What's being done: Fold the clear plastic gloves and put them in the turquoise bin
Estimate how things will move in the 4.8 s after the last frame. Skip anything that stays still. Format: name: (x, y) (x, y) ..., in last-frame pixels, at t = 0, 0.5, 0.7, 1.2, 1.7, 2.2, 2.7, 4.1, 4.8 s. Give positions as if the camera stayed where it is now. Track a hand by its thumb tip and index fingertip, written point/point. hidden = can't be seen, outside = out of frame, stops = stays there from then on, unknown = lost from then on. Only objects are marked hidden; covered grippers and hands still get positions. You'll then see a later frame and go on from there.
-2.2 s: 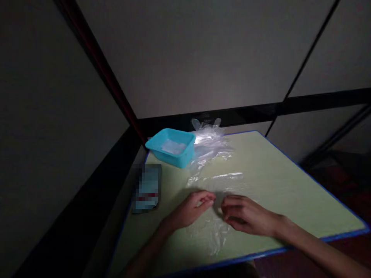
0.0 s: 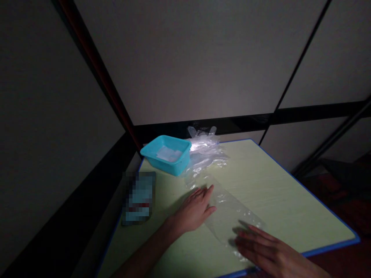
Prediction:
clear plastic glove: (226, 214) (220, 220) (221, 222) (221, 220) (222, 212) (222, 216) (217, 205) (217, 199) (218, 198)
left hand: (216, 209)/(216, 188) (199, 228)/(208, 215) (199, 234)/(210, 223) (204, 253)/(211, 225) (207, 231)/(214, 231) (206, 232)/(214, 232) (204, 203)/(200, 206) (202, 205)/(198, 193) (204, 204)/(199, 191)
right hand: outside/(233, 250) (266, 261)/(241, 230) outside/(242, 252) (247, 226)/(238, 231) (247, 235)/(235, 221) (245, 230)/(229, 225) (226, 194)/(229, 199) (231, 200)/(230, 188) (225, 181)/(225, 169)

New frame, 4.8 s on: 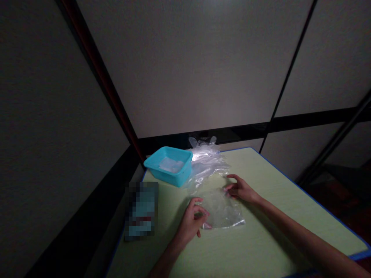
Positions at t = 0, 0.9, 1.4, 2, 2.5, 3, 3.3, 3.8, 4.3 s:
clear plastic glove: (221, 209) (222, 212) (223, 212) (223, 214) (222, 225) (221, 227) (217, 226) (219, 215) (218, 209)
left hand: (207, 216)/(202, 202) (227, 237)/(218, 203) (219, 240)/(220, 218) (204, 229)/(210, 224) (215, 192)/(214, 196) (209, 218)/(213, 218) (208, 223)/(212, 222) (203, 219)/(205, 220) (199, 214)/(198, 197)
right hand: (227, 191)/(227, 179) (231, 234)/(227, 204) (245, 230)/(241, 231) (244, 220)/(242, 224) (245, 223)/(250, 229) (249, 233)/(239, 234) (243, 233)/(233, 231) (238, 211)/(237, 217) (229, 202)/(230, 195)

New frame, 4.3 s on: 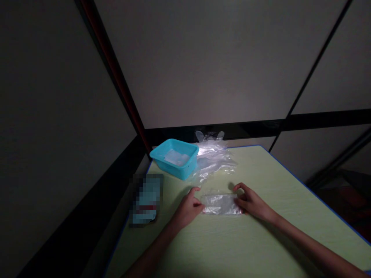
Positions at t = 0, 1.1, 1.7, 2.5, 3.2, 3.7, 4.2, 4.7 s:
clear plastic glove: (221, 205) (220, 203) (220, 204) (218, 205) (220, 216) (218, 215) (217, 211) (215, 211)
left hand: (202, 207)/(202, 191) (205, 187)/(207, 189) (208, 191)/(212, 188) (216, 226)/(212, 194) (216, 243)/(221, 225) (216, 238)/(221, 230) (210, 218)/(212, 225) (207, 216)/(201, 200)
right hand: (233, 199)/(235, 193) (237, 198)/(235, 189) (238, 198)/(231, 189) (231, 204)/(226, 186) (240, 231)/(238, 235) (233, 222)/(229, 226) (219, 199)/(220, 201) (221, 200)/(218, 194)

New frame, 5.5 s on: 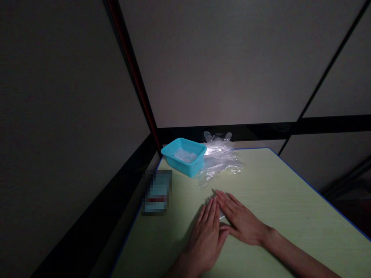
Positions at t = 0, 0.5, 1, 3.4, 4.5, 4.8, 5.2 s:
clear plastic glove: (220, 212) (219, 209) (217, 206) (183, 159) hidden hidden hidden
left hand: (227, 231)/(222, 205) (226, 236)/(219, 206) (218, 233)/(215, 205) (189, 169)/(185, 168) unknown
right hand: (221, 228)/(215, 198) (222, 232)/(214, 201) (226, 211)/(219, 212) (177, 152)/(177, 149) (216, 148)/(214, 148) (220, 167)/(218, 162) (224, 150)/(221, 149)

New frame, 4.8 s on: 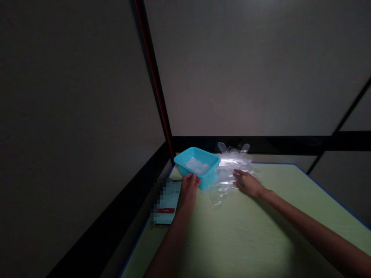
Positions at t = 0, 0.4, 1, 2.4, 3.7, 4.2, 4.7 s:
clear plastic glove: (232, 178) (236, 172) (239, 221) (240, 234) (257, 254) (262, 260) (259, 258)
left hand: (197, 174)/(194, 176) (206, 181)/(204, 184) (235, 204)/(228, 200) (200, 223)/(199, 217) outside/(243, 232) outside/(272, 239) outside/(245, 241)
right hand: (235, 181)/(233, 175) (241, 164)/(237, 162) (254, 208)/(249, 196) (228, 276)/(222, 238) (268, 227)/(260, 202) outside/(265, 240) outside/(270, 240)

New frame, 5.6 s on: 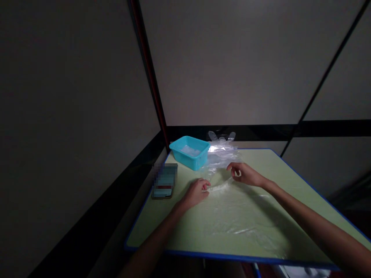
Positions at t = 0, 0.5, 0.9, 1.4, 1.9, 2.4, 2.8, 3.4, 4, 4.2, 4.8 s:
clear plastic glove: (235, 212) (237, 215) (232, 212) (233, 208) (231, 203) (230, 200) (228, 198) (227, 202) (233, 213) (236, 216) (241, 226)
left hand: (205, 193)/(210, 188) (233, 208)/(229, 188) (220, 215)/(217, 192) (216, 213)/(219, 198) (234, 230)/(239, 222) (241, 233)/(247, 222) (258, 252)/(253, 216) (220, 232)/(227, 212) (257, 268)/(264, 242) (270, 273)/(278, 252) (229, 224)/(231, 198)
right hand: (235, 178)/(227, 173) (232, 206)/(227, 186) (230, 209)/(226, 188) (257, 225)/(250, 218) (263, 213)/(253, 214) (246, 185)/(241, 185) (242, 195)/(239, 193) (239, 188)/(231, 182) (222, 196)/(213, 192) (224, 199)/(214, 196) (243, 215)/(234, 189)

